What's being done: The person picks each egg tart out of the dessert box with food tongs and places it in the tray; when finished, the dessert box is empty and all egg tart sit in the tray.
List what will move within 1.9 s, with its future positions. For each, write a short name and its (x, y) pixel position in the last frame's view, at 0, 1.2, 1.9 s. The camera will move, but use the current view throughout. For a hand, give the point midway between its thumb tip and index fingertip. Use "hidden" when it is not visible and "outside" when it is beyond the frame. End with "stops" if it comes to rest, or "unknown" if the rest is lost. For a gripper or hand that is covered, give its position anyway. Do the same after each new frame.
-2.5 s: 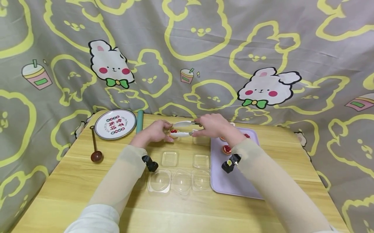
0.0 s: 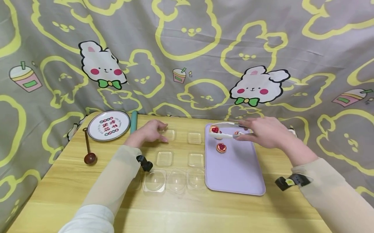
white food tongs: (231, 131) (260, 151) (258, 150)
egg tart with red topping: (215, 130) (243, 149) (242, 149)
right hand: (239, 131) (268, 154) (267, 153)

